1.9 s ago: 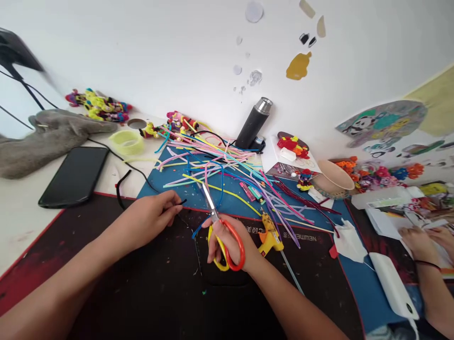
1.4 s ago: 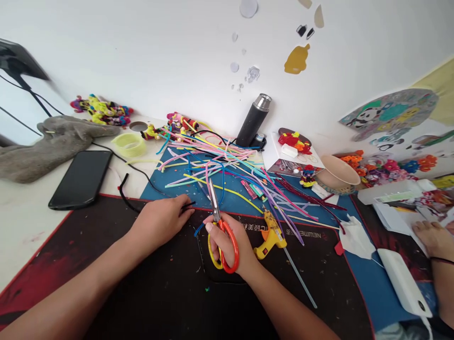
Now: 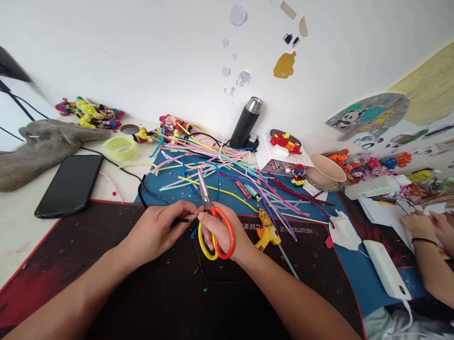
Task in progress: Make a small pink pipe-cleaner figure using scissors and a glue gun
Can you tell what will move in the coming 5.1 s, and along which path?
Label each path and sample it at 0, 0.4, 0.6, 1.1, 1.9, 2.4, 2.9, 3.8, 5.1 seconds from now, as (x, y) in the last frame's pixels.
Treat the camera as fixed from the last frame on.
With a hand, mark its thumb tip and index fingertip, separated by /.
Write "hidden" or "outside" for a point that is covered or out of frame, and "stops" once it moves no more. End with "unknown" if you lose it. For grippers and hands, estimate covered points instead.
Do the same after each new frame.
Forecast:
scissors with red and yellow handles: (209, 211) (210, 209) (210, 209) (209, 210) (217, 203) (212, 207) (211, 207) (209, 209) (212, 205)
long black pipe cleaner: (145, 206) (143, 204) (143, 204) (141, 204) (137, 208) (136, 210) stops
left hand: (192, 217)/(197, 214) (192, 214)/(197, 211) (192, 213)/(195, 215) (187, 213)/(192, 214) (187, 208)/(193, 208) (195, 214)/(199, 215) (194, 215)/(198, 218) (195, 214)/(195, 222) (197, 212)/(192, 224)
right hand: (193, 212)/(196, 214) (194, 210)/(198, 212) (194, 209)/(198, 212) (193, 211)/(198, 215) (200, 203)/(204, 206) (194, 210)/(203, 211) (193, 212)/(202, 212) (193, 214)/(200, 214) (197, 207)/(202, 209)

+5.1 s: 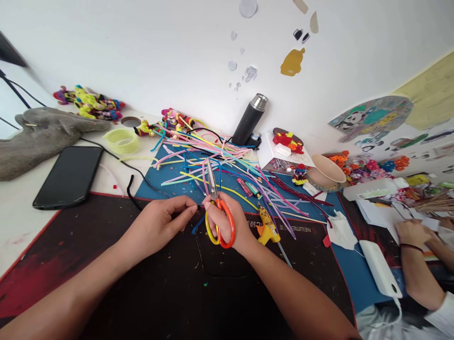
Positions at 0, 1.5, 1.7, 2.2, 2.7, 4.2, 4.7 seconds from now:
right hand: (200, 203)/(205, 205) (199, 200)/(201, 206) (201, 199)/(202, 206) (194, 205)/(201, 208) (193, 206)/(203, 209) (192, 210)/(199, 211) (197, 199)/(204, 202)

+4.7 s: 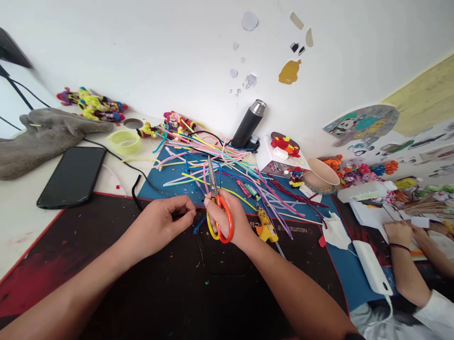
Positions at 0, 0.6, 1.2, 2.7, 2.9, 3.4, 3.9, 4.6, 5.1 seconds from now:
scissors with red and yellow handles: (215, 197) (214, 206) (205, 222) (200, 226) (201, 226) (199, 227) (208, 224) (231, 225) (238, 224)
long black pipe cleaner: (140, 209) (135, 200) (129, 185) (125, 201) (126, 202) (127, 203) (125, 202) (151, 203) (151, 203)
left hand: (197, 213)/(191, 221) (191, 202)/(186, 210) (179, 189)/(174, 197) (180, 201)/(177, 209) (181, 202)/(177, 210) (181, 204)/(176, 211) (182, 197)/(185, 197) (157, 135)/(156, 138) (162, 139)/(155, 142)
right hand: (200, 199)/(206, 202) (199, 204)/(202, 207) (198, 224)/(190, 224) (179, 233)/(193, 237) (180, 233)/(196, 238) (181, 233)/(198, 240) (194, 221)/(197, 233) (224, 223)/(217, 234) (230, 225)/(225, 234)

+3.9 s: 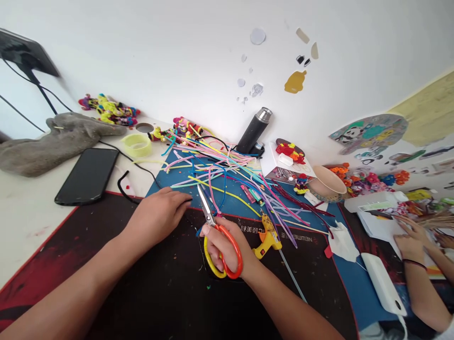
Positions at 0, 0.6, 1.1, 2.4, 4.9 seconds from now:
scissors with red and yellow handles: (213, 227) (235, 229) (242, 229) (240, 233) (190, 273)
long black pipe cleaner: (135, 201) (144, 198) stops
left hand: (188, 200)/(190, 199) (167, 139)/(166, 142) (171, 143)/(164, 146) (174, 146)/(168, 150) (218, 200)/(219, 202)
right hand: (200, 223)/(202, 236) (229, 226)/(221, 238) (234, 228)/(229, 238) (232, 231)/(226, 240) (218, 253)/(211, 247)

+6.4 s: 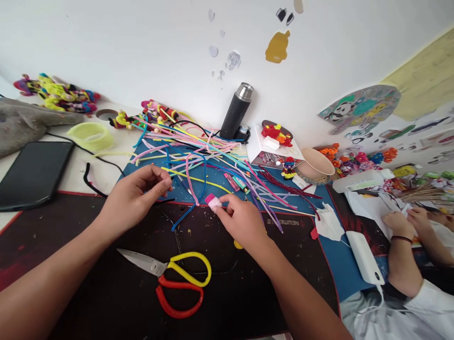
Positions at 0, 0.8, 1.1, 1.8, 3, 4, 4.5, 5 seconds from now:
small black pipe-cleaner snippet: (170, 178) hidden hidden hidden (194, 210) (200, 211) stops
left hand: (176, 179)/(167, 183) (178, 188)/(173, 193) (182, 201)/(180, 208) (183, 206)/(179, 212) (192, 217)/(187, 219) (201, 219)/(198, 220) (201, 217)/(195, 219) (200, 216)/(194, 219)
right hand: (215, 207)/(217, 204) (212, 199)/(216, 201) (215, 203)/(216, 209) (198, 241)/(198, 247) (204, 224)/(201, 225) (202, 215)/(204, 221) (200, 215)/(202, 222) (197, 217)/(199, 221)

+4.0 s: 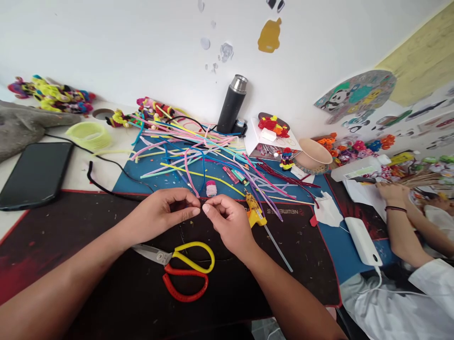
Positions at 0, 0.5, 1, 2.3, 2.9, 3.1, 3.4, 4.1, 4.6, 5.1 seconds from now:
small black pipe-cleaner snippet: (201, 202) (200, 202) (199, 201) (186, 185) (176, 175) (178, 176) (181, 179) (184, 181) (179, 176) (174, 171)
pink lighter: (231, 175) (231, 175) (231, 175) (231, 175) (229, 171) (227, 170) (224, 170) (209, 177) (195, 175) (188, 182)
left hand: (202, 209)/(199, 211) (201, 207)/(196, 210) (201, 206)/(195, 210) (187, 187)/(180, 190) (178, 175)/(169, 180) (180, 176)/(172, 181) (185, 178)/(177, 184) (188, 181)/(179, 186) (184, 178)/(175, 183) (180, 173)/(171, 179)
right hand: (203, 205)/(205, 212) (200, 206)/(203, 212) (198, 208)/(200, 212) (226, 211)/(222, 214) (231, 176)/(232, 176) (229, 172)/(229, 171) (225, 172)/(228, 171) (202, 180)/(206, 184) (187, 174)/(195, 190) (179, 180)/(197, 200)

